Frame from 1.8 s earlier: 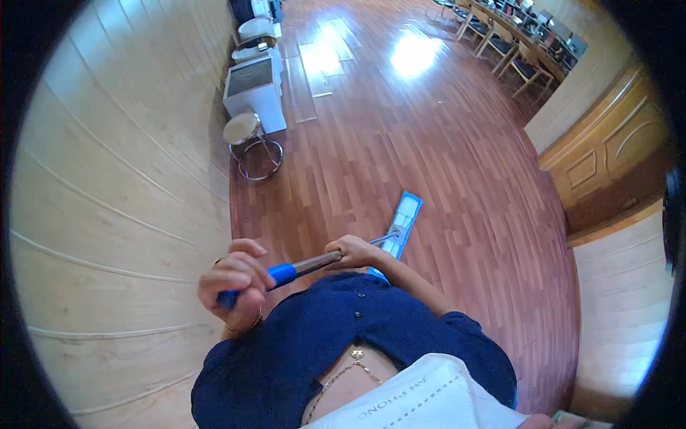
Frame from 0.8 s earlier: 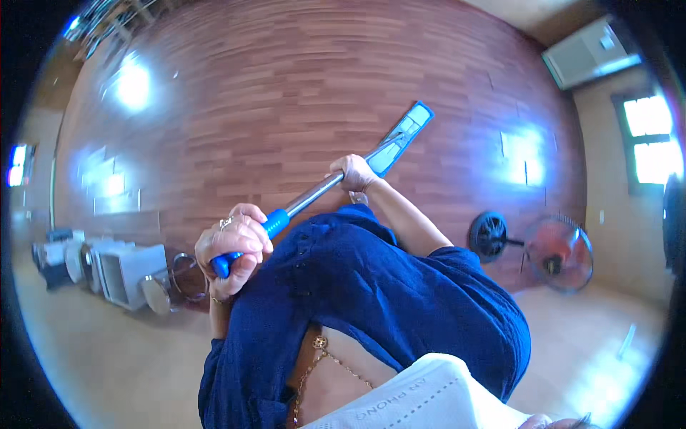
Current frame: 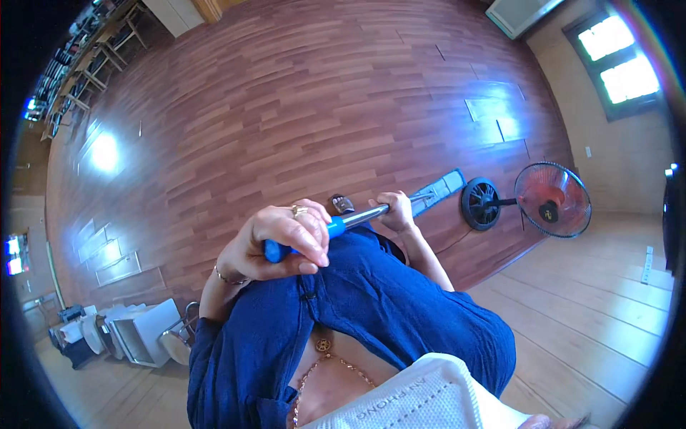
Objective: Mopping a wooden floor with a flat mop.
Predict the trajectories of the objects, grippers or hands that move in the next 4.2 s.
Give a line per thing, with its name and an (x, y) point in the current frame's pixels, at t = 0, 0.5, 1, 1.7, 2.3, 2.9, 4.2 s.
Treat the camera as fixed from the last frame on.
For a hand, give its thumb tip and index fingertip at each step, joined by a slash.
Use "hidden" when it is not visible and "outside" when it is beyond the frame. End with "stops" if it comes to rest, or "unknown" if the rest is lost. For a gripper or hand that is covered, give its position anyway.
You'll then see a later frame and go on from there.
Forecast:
blue flat mop with metal pole: (379, 210) (400, 163) (321, 156) (254, 291) (263, 283) (346, 166) (381, 119)
left hand: (319, 275)/(323, 266) (380, 209)/(384, 201) (326, 219)/(320, 215) (331, 370)/(289, 371) (314, 401)/(275, 396) (330, 261)/(320, 234) (408, 168)/(403, 163)
right hand: (370, 202)/(386, 210) (396, 161)/(398, 148) (328, 151)/(321, 147) (267, 272)/(260, 275) (273, 260)/(267, 259) (338, 169)/(338, 165) (373, 118)/(371, 116)

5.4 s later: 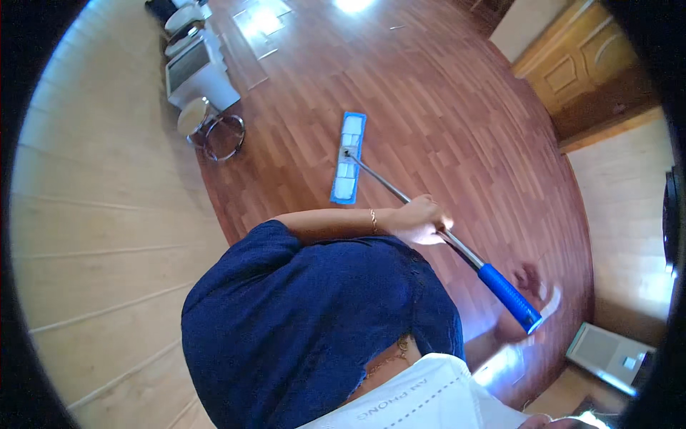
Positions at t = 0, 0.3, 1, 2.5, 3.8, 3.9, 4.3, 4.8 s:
blue flat mop with metal pole: (405, 199) (398, 195) (367, 216) (307, 235) (307, 163) (304, 163) (326, 155) (365, 184)
left hand: (443, 240)/(435, 234) (426, 229)/(421, 223) (378, 206)/(368, 208) (320, 219)/(312, 225) (315, 167)/(313, 156) (316, 164)/(310, 155) (345, 158)/(334, 158) (386, 191)/(373, 188)
right hand: (532, 332)/(546, 276) (541, 357)/(525, 333) (503, 284)/(482, 273) (391, 281)/(405, 276) (330, 224)/(344, 223) (326, 217)/(339, 218) (345, 218)/(362, 224) (305, 318)/(332, 288)

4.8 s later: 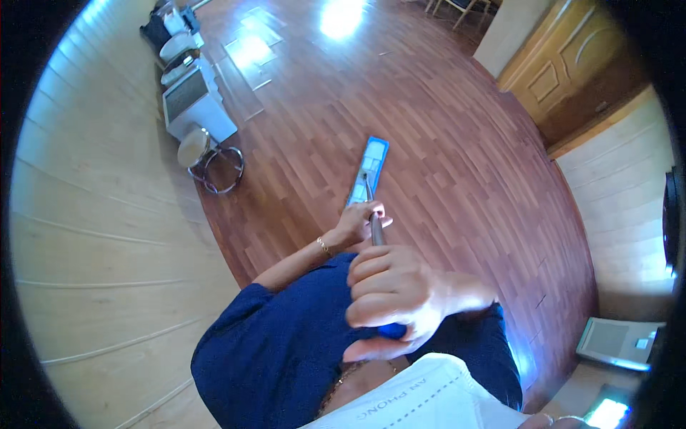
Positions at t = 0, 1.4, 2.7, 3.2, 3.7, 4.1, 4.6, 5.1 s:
blue flat mop with metal pole: (375, 218) (409, 221) (480, 302) (471, 247) (394, 201) (337, 211) (399, 229) (432, 276)
left hand: (389, 220)/(377, 218) (340, 222)/(348, 205) (463, 305)/(470, 298) (457, 286)/(457, 276) (403, 248)/(390, 242) (273, 269)/(263, 246) (339, 240)/(340, 214) (402, 249)/(415, 239)
right hand: (349, 352)/(372, 321) (389, 226)/(388, 225) (466, 294)/(468, 300) (456, 245)/(458, 245) (372, 199)/(377, 190) (326, 212)/(327, 206) (387, 228)/(390, 224) (420, 275)/(422, 275)

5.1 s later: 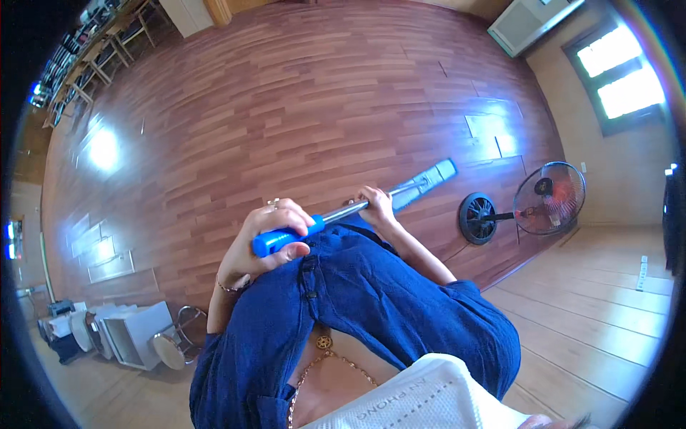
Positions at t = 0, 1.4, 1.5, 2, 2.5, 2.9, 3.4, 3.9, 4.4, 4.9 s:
blue flat mop with metal pole: (360, 206) (312, 81) (290, 85) (271, 119) (298, 128) (264, 176) (250, 254) (252, 212) (295, 143) (306, 136)
left hand: (308, 256)/(304, 235) (374, 115)/(353, 109) (391, 120)/(357, 112) (336, 120)/(324, 120) (316, 135)/(311, 138) (285, 174)/(278, 184) (264, 247)/(265, 257) (277, 211)/(271, 214) (313, 159)/(309, 154) (325, 146)/(318, 143)
right hand: (359, 204)/(359, 202) (313, 120)/(305, 115) (319, 107)/(305, 103) (410, 125)/(395, 62) (436, 109)/(415, 99) (410, 86)/(375, 93) (282, 155)/(273, 170) (336, 92)/(316, 119) (418, 145)/(408, 123) (442, 143)/(429, 142)

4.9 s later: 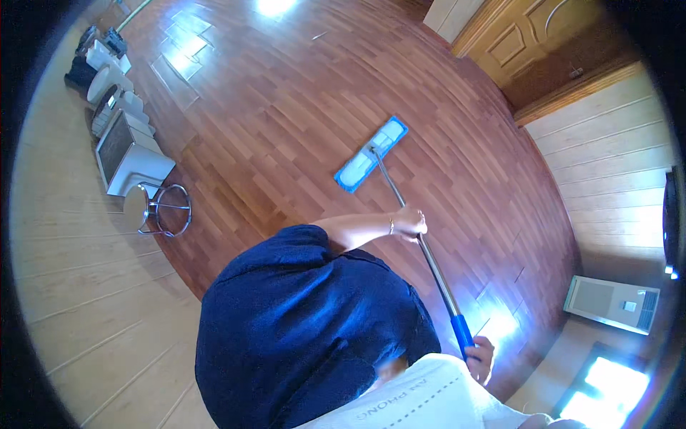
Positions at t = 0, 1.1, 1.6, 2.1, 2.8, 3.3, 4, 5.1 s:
blue flat mop with metal pole: (419, 237) (297, 213) (331, 231) (413, 229) (392, 156) (323, 128) (285, 167) (387, 160)
left hand: (412, 240)/(412, 233) (302, 206)/(297, 207) (330, 223)/(323, 225) (406, 232)/(401, 224) (392, 162)/(388, 159) (331, 137)/(322, 133) (292, 166)/(284, 171) (346, 168)/(355, 151)
right hand: (471, 378)/(467, 361) (403, 276)/(396, 265) (456, 288)/(454, 282) (475, 356)/(488, 340) (422, 227)/(426, 224) (355, 177)/(356, 168) (355, 189)/(351, 185) (338, 200)/(336, 179)

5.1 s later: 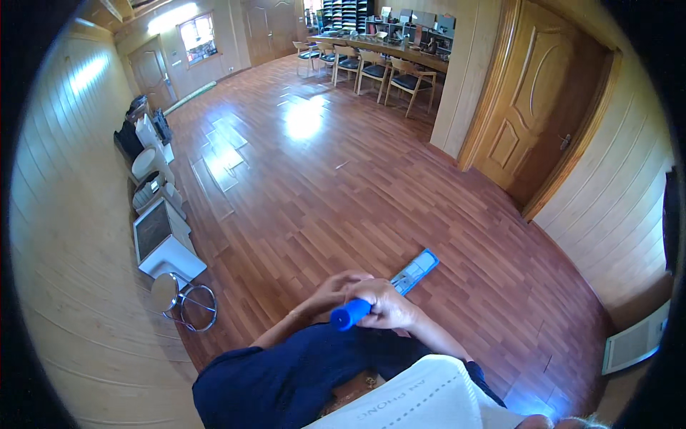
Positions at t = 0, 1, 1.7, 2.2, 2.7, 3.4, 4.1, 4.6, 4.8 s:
blue flat mop with metal pole: (392, 287) (402, 303) (463, 361) (434, 376) (371, 321) (342, 307) (457, 372) (476, 380) (477, 362)
left hand: (360, 296)/(368, 280) (373, 306)/(364, 304) (453, 357)/(453, 349) (410, 366)/(415, 359) (299, 350)/(302, 326) (241, 353)/(253, 315) (414, 374)/(434, 366) (443, 385)/(458, 378) (444, 380)/(458, 371)
right hand: (353, 323)/(350, 306) (393, 298)/(400, 301) (458, 360)/(460, 365) (429, 379)/(432, 382) (363, 320)/(373, 322) (334, 312)/(339, 310) (444, 360)/(448, 370) (467, 371)/(467, 379) (465, 353)/(469, 359)

